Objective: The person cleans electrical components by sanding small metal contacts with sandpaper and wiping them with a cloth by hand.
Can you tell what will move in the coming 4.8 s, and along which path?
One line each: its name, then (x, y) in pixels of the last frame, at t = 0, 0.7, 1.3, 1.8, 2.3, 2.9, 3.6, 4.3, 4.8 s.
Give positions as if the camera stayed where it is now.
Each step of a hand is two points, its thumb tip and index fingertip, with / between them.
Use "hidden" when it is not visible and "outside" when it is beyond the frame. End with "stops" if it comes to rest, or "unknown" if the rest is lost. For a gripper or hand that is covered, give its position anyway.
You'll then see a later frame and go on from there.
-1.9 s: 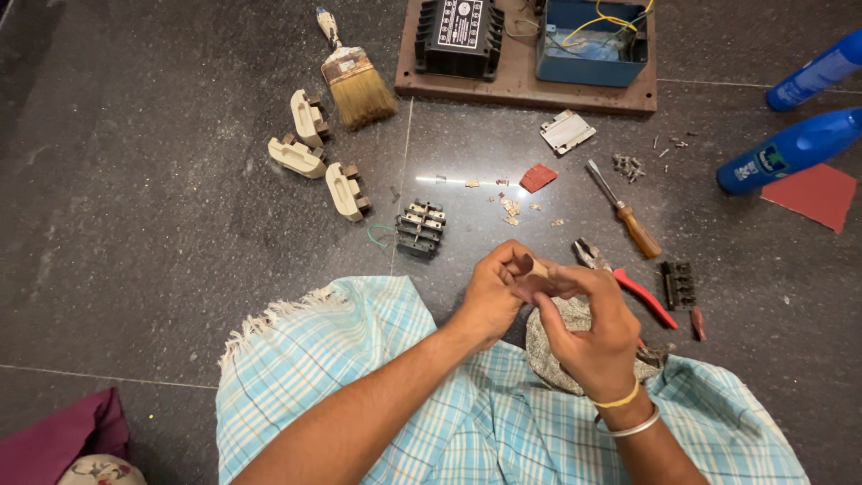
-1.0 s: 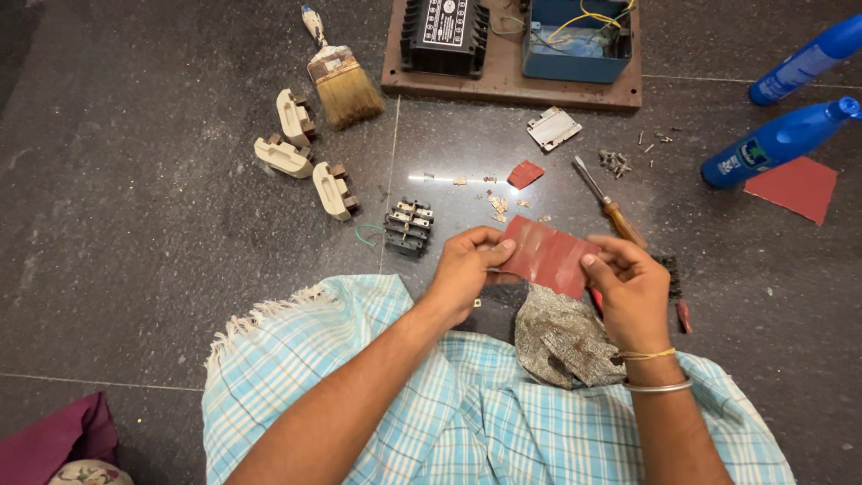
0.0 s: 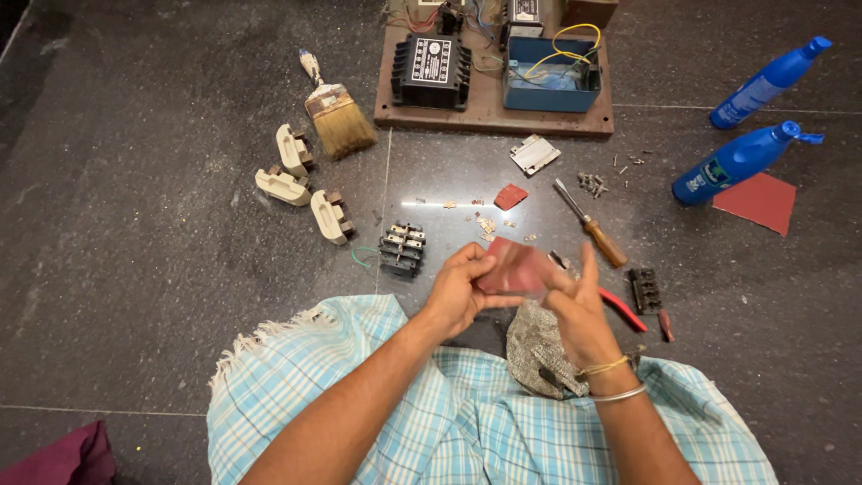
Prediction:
worn red sandpaper piece: (515, 269) (525, 269) (541, 298) (544, 290) (541, 304) (550, 285) (546, 290) (534, 288) (540, 282)
left hand: (488, 256)/(488, 266) (488, 255)/(480, 259) (528, 291)/(542, 256) (524, 286)/(538, 250) (529, 289)/(536, 274) (527, 289)/(526, 265) (526, 276)/(534, 269) (534, 282)/(516, 274) (532, 290)/(531, 276)
right hand: (548, 298)/(583, 248) (562, 279)/(563, 276) (574, 275)/(556, 268) (561, 294)/(560, 272) (556, 291)/(554, 279) (566, 284)/(562, 272) (564, 280)/(547, 264) (552, 284)/(533, 277) (545, 286)/(543, 273)

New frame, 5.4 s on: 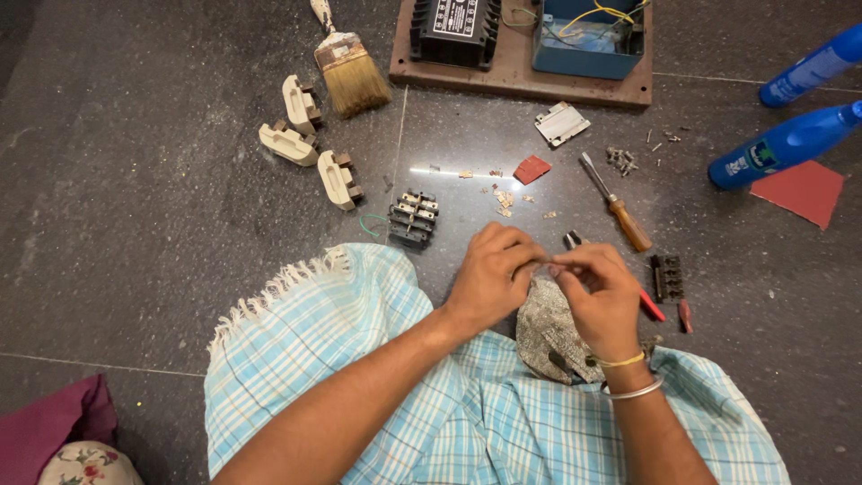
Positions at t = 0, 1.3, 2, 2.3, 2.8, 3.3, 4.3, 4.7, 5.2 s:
worn red sandpaper piece: (551, 264) (560, 266) (589, 276) (578, 275) (567, 277) (568, 272) (553, 272) (577, 279) (556, 279)
small metal contact with hole: hidden (478, 297) (533, 266) (536, 256) (544, 260) (550, 276) (547, 252) (549, 276) (551, 267)
left hand: (540, 263)/(546, 254) (466, 295)/(472, 289) (523, 268)/(532, 261) (527, 259)/(534, 253) (537, 269)/(541, 260) (547, 271)/(551, 270) (535, 254)/(543, 255) (541, 269)/(543, 272) (543, 267)/(550, 269)
right hand: (556, 269)/(558, 258) (552, 279)/(551, 268) (571, 276)/(579, 270) (580, 299)/(572, 256) (560, 268)/(568, 266) (565, 262)/(579, 246) (555, 260)/(566, 266) (582, 266)/(591, 274) (567, 261)/(573, 271)

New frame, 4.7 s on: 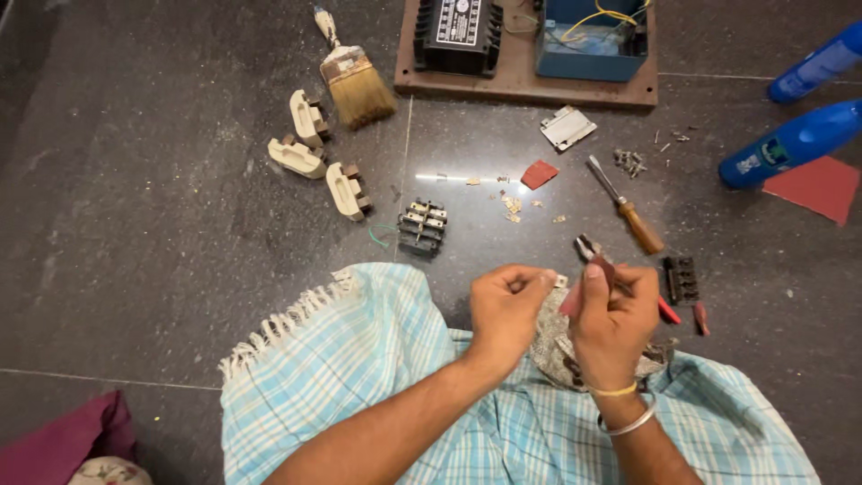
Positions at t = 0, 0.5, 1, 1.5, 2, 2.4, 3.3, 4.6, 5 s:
worn red sandpaper piece: (587, 284) (566, 285) (559, 291) (571, 296) (588, 275) (603, 266) (605, 264) hidden (577, 288)
small metal contact with hole: (559, 282) (561, 273) (557, 273) (569, 270) (572, 271) (577, 273) (577, 279) (570, 283) (568, 276)
left hand: (551, 275)/(553, 277) (552, 273)/(559, 275) (548, 273)/(555, 278) (554, 274)/(563, 274) (564, 272)/(570, 272) (561, 276)/(568, 273) (566, 289)/(571, 284) (564, 282)/(571, 283) (559, 280)/(568, 284)
right hand: (593, 271)/(602, 279) (577, 267)/(583, 276) (562, 275)/(571, 284) (564, 284)/(577, 284) (592, 264)/(602, 274) (592, 264)/(602, 275) (598, 259)/(606, 267) (586, 271)/(598, 282) (570, 285)/(582, 288)

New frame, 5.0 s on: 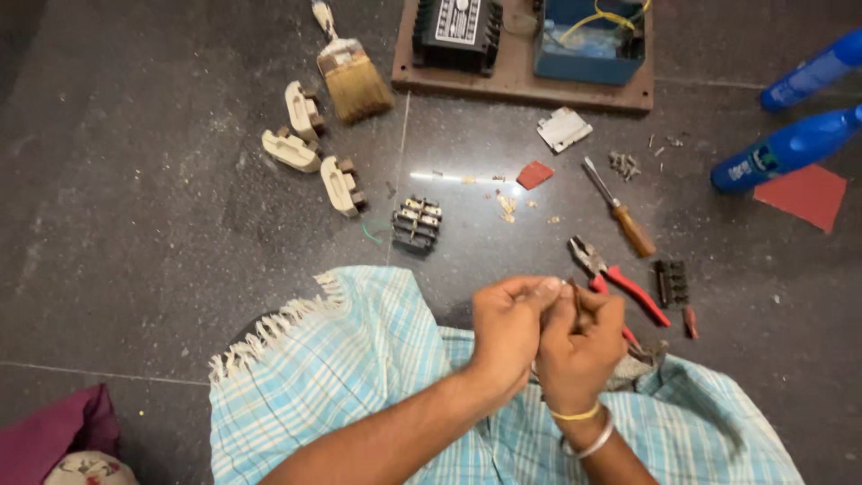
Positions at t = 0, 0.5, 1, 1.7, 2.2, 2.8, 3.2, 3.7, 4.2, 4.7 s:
worn red sandpaper piece: (571, 295) (601, 288) (599, 294) (572, 315) (596, 302) (599, 303) (596, 301) (606, 292) (578, 313) (598, 297)
small metal contact with hole: (562, 283) (567, 300) (564, 290) (558, 289) (562, 299) (566, 300) (566, 302) (570, 303) (562, 294) (570, 304)
left hand: (553, 287)/(562, 291) (559, 300)/(565, 300) (551, 288)/(558, 288) (547, 296)/(558, 299) (552, 301)/(558, 299) (551, 298)/(557, 296) (560, 303)/(565, 302) (560, 305)/(566, 306) (555, 296)/(562, 298) (562, 304)/(569, 304)
right hand: (564, 292)/(576, 295) (591, 271)/(600, 280) (583, 276)/(595, 288) (558, 298)/(575, 301) (585, 287)/(598, 297) (610, 287)/(622, 296) (583, 289)/(593, 291) (595, 283)/(603, 291) (566, 301)/(580, 304) (587, 286)/(596, 294)

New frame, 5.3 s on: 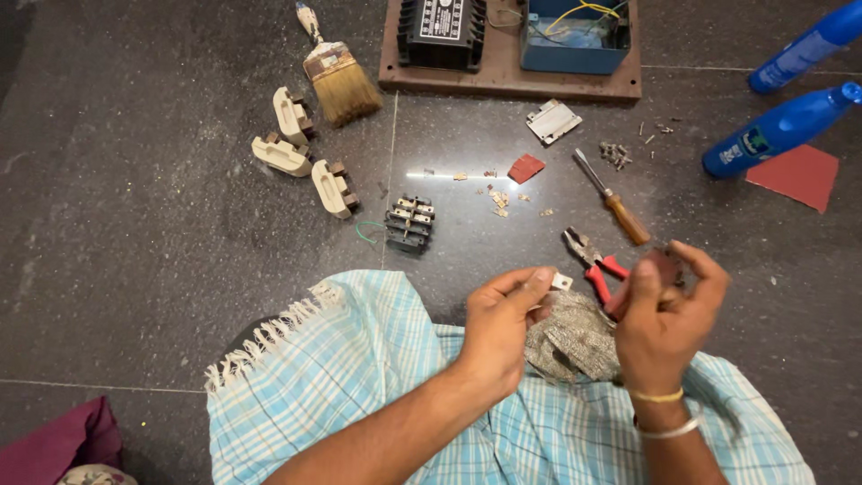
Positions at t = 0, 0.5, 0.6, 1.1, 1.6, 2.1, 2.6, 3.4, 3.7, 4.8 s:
worn red sandpaper piece: (646, 279) (577, 323) (575, 326) (583, 320) (599, 278) (578, 283) (590, 288) (598, 289) (604, 289) (608, 290)
left hand: (544, 276)/(554, 276) (550, 286)/(561, 284) (554, 289)/(562, 288) (558, 286)/(569, 293) (565, 291)/(572, 293) (558, 281)/(568, 279) (560, 286)/(568, 284) (561, 292)/(568, 291) (565, 293)/(573, 293) (568, 294)/(579, 294)
right hand: (646, 269)/(671, 255) (582, 284)/(573, 274) (575, 289)/(567, 276) (588, 288)/(578, 274) (589, 267)/(604, 273) (571, 282)/(591, 271) (579, 283)/(606, 269) (587, 280)/(608, 271) (594, 281)/(614, 276) (601, 279)/(621, 273)

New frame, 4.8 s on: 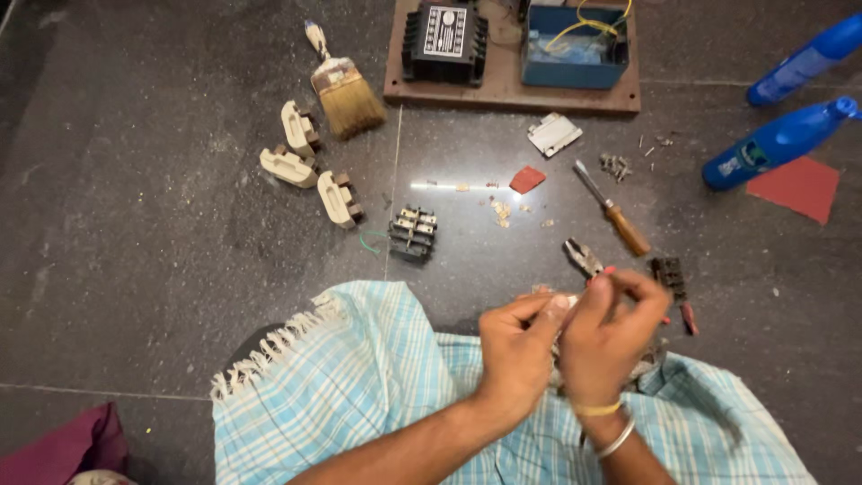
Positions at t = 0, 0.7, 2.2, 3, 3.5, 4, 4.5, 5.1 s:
worn red sandpaper piece: (606, 296) (609, 302) (595, 323) (599, 320) (607, 308) (609, 298) (600, 351) (610, 342)
left hand: (566, 300)/(577, 301) (564, 303)/(576, 301) (569, 302)/(576, 301) (569, 305)/(579, 309) (569, 308)/(578, 311) (568, 312)/(576, 311) (565, 307)/(574, 297) (580, 324)/(582, 295)
right hand: (599, 285)/(619, 279) (600, 286)/(621, 280) (601, 299)/(623, 288) (582, 303)/(607, 293) (593, 290)/(613, 285) (601, 281)/(619, 280) (602, 301)/(580, 316) (609, 301)/(592, 320)

